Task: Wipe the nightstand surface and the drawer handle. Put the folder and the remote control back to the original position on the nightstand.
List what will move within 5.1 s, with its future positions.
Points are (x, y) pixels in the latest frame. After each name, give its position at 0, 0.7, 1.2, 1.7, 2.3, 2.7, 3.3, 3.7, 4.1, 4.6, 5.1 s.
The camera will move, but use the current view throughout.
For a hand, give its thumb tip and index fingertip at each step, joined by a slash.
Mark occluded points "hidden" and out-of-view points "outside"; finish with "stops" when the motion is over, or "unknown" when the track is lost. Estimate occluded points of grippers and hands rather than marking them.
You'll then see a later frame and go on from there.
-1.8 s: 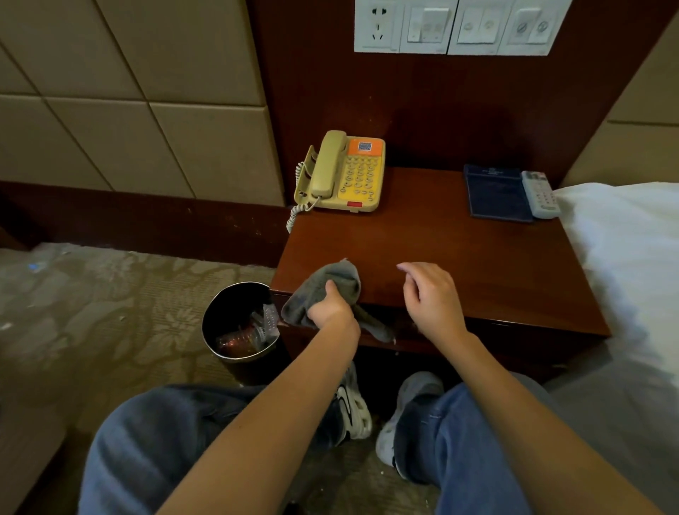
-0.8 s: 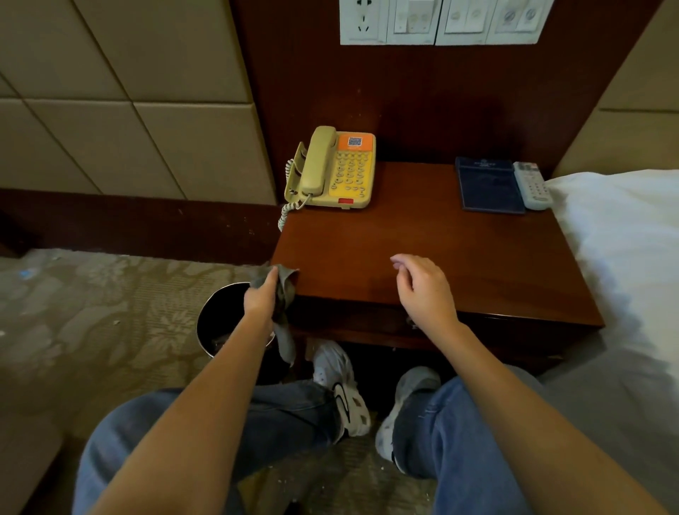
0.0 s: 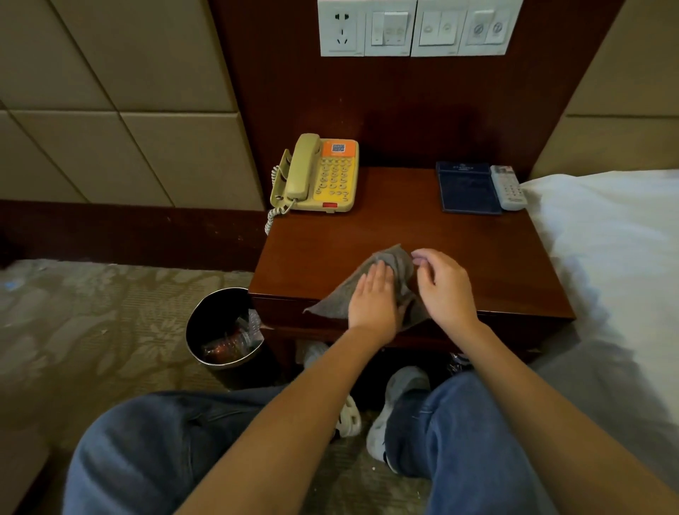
grey cleaning cloth: (373, 282) (255, 296) (327, 325) (270, 288) (417, 256) (414, 237) (393, 204) (460, 180) (456, 178) (474, 203) (407, 215)
dark blue folder: (468, 188) (468, 188) (468, 188) (468, 188) (468, 188) (468, 188) (468, 188) (468, 188) (476, 190) (471, 176) (402, 184)
left hand: (400, 297)/(383, 260) (245, 271)/(258, 285) (353, 286)/(352, 308) (256, 284)/(266, 301) (430, 263)/(413, 240) (451, 246)/(448, 225) (413, 189)/(404, 181) (487, 185)/(486, 169) (489, 188)/(494, 175) (493, 211)/(502, 196) (430, 223)/(437, 205)
right hand: (422, 263)/(413, 252) (379, 268)/(372, 259) (412, 255)/(403, 244) (436, 270)/(425, 257) (497, 270)/(486, 264) (485, 221)/(481, 219) (466, 192)/(464, 188) (510, 171)/(503, 167) (485, 169)/(476, 169) (478, 171)/(472, 175) (412, 182)/(409, 184)

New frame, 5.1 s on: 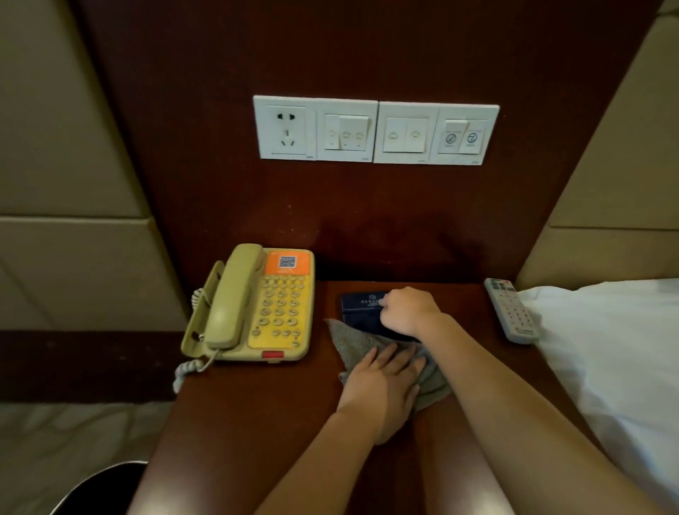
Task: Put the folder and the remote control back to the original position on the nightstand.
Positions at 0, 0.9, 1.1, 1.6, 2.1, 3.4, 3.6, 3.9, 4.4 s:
grey cleaning cloth: (384, 361) (338, 314) (341, 311) (362, 334) (368, 387) (353, 393) (360, 390) (365, 387) (366, 379)
dark blue folder: (373, 316) (354, 307) (357, 305) (360, 313) (346, 326) (342, 317) stops
white remote control: (511, 310) (511, 310) (511, 310) (511, 310) (511, 310) (511, 310) (511, 310) (506, 308) (476, 306)
left hand: (418, 377)/(424, 345) (368, 310)/(361, 285) (365, 315)/(350, 286) (406, 350)/(403, 315) (399, 409)/(405, 366) (393, 405)/(391, 365) (393, 405)/(391, 362) (394, 402)/(394, 361) (397, 394)/(396, 354)
right hand: (385, 308)/(381, 306) (366, 293)/(359, 277) (371, 302)/(365, 281) (393, 300)/(391, 285) (373, 332)/(370, 302) (356, 346)/(366, 306) (387, 330)/(394, 301) (485, 338)/(515, 308) (460, 325)/(479, 309)

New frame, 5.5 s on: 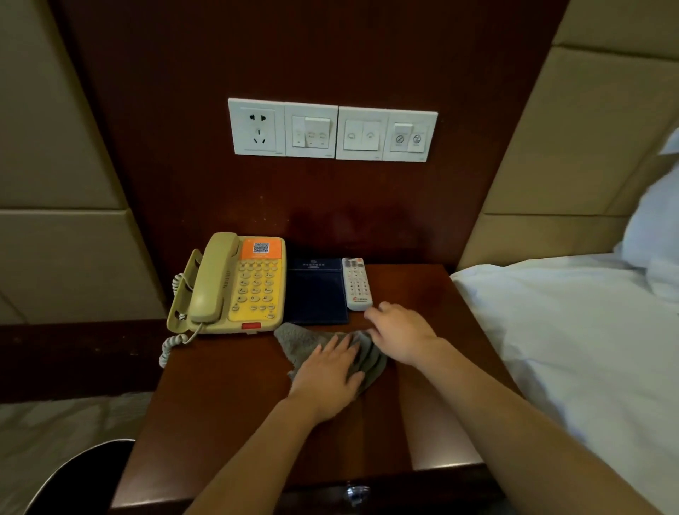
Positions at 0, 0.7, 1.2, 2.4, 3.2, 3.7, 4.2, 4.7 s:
grey cleaning cloth: (332, 354) (413, 349) (422, 289) (434, 341) (418, 280) (415, 270) (426, 303) (445, 371)
left hand: (362, 365)/(357, 332) (440, 379)/(436, 339) (434, 305)/(431, 278) (457, 362)/(448, 332) (417, 303)/(407, 265) (416, 293)/(409, 256) (434, 322)/(424, 291) (457, 399)/(437, 359)
right hand: (368, 325)/(364, 314) (434, 374)/(427, 333) (435, 303)/(436, 280) (452, 362)/(453, 330) (430, 286)/(435, 266) (426, 274)/(431, 256) (436, 319)/(442, 293) (455, 396)/(460, 358)

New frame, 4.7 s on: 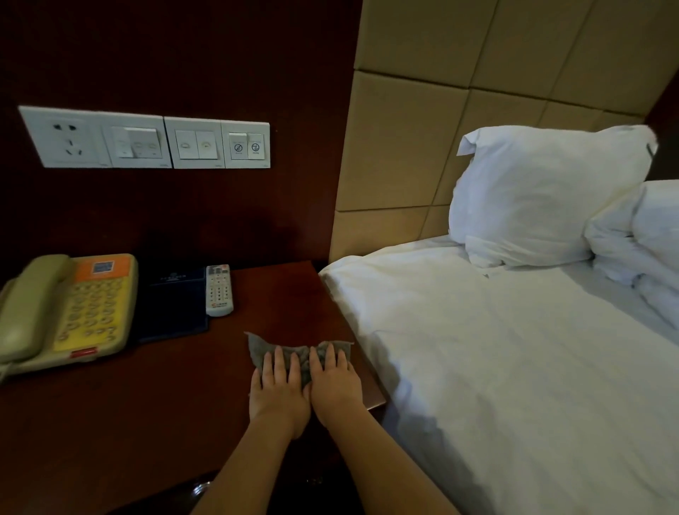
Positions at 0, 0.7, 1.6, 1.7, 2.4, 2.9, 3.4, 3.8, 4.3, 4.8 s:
grey cleaning cloth: (298, 356) (301, 310) (284, 390) (235, 399) outside outside (12, 416) (7, 418) outside outside
left hand: (307, 378)/(291, 347) (307, 326)/(296, 301) (280, 428)/(275, 379) (232, 440)/(222, 389) outside (14, 424)/outside outside outside outside outside
right hand: (307, 376)/(313, 342) (310, 321)/(316, 297) (292, 415)/(307, 372) (238, 425)/(257, 378) outside (57, 412)/(78, 416) (97, 336)/(96, 331) (117, 279)/(118, 269) outside outside

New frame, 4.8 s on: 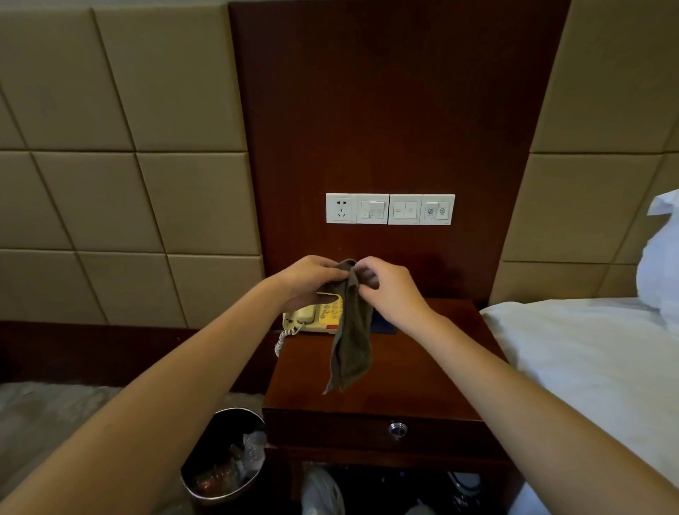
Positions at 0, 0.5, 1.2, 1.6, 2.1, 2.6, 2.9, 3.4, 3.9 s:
grey cleaning cloth: (351, 327) (353, 344) (340, 345) (342, 345) (322, 339) (301, 361) (302, 387) (301, 378) (306, 379)
left hand: (349, 275)/(356, 279) (345, 279)/(355, 278) (339, 285)/(354, 280) (318, 287)/(328, 287) (295, 282)/(303, 282) (283, 339)/(286, 346) (283, 375)/(285, 379) (279, 355)/(281, 355) (309, 369)/(310, 356)
right hand: (355, 282)/(348, 271) (349, 281)/(351, 283) (343, 292)/(352, 299) (370, 297)/(377, 298) (348, 280)/(346, 283) (325, 345)/(325, 349) (328, 376)/(326, 380) (324, 351)/(329, 350) (325, 364)/(333, 358)

